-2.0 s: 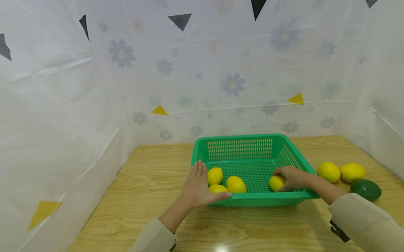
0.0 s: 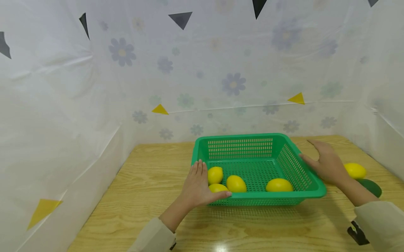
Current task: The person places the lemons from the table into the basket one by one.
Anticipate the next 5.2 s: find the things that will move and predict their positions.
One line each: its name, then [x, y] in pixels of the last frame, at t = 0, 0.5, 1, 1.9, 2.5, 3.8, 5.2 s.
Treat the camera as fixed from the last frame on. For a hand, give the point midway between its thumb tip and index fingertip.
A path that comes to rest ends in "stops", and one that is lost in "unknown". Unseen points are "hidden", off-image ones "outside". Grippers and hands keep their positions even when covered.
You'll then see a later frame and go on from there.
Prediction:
right hand: [306, 147] [314, 147] [318, 152] [324, 164] [325, 170] [326, 173] [322, 169]

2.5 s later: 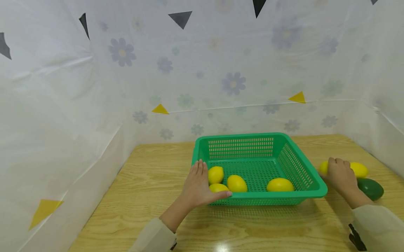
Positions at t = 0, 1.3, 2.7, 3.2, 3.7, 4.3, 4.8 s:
yellow lemon: [329, 170] [329, 170] [324, 169] [323, 165] [322, 159] [322, 151] [317, 144]
right hand: [327, 170] [327, 172] [323, 169] [322, 165] [321, 160] [321, 151] [316, 146]

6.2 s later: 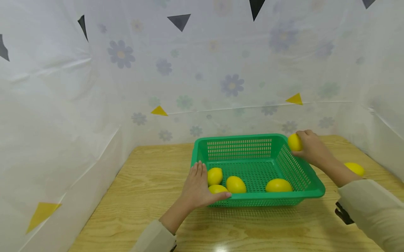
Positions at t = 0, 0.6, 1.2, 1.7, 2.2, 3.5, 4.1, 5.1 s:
yellow lemon: [297, 143] [286, 149] [280, 157] [276, 162] [276, 167] [277, 171] stops
right hand: [295, 143] [285, 149] [278, 157] [274, 163] [275, 168] [280, 154] [294, 150] [314, 153]

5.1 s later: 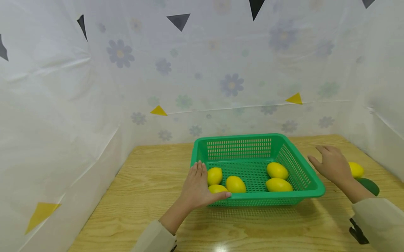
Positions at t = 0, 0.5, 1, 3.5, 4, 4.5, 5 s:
dark green avocado: [365, 188] [365, 188] [365, 188] hidden hidden hidden [357, 173]
right hand: [314, 153] [321, 156] [330, 159] unknown

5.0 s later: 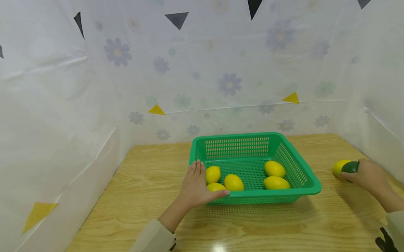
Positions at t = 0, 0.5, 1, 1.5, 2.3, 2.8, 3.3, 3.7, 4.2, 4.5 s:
dark green avocado: [353, 171] [344, 165] [337, 160] [329, 156] [322, 149] [317, 147] [309, 146] [300, 145] [290, 146] [286, 148]
right hand: [355, 172] [346, 165] [336, 159] [328, 155] [319, 148] [313, 146] [306, 145] [297, 145] [287, 145] [282, 146]

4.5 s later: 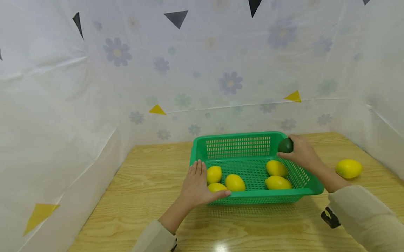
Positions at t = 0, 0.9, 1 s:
dark green avocado: [288, 147] [267, 156] [264, 158]
right hand: [284, 145] [264, 155] [262, 157]

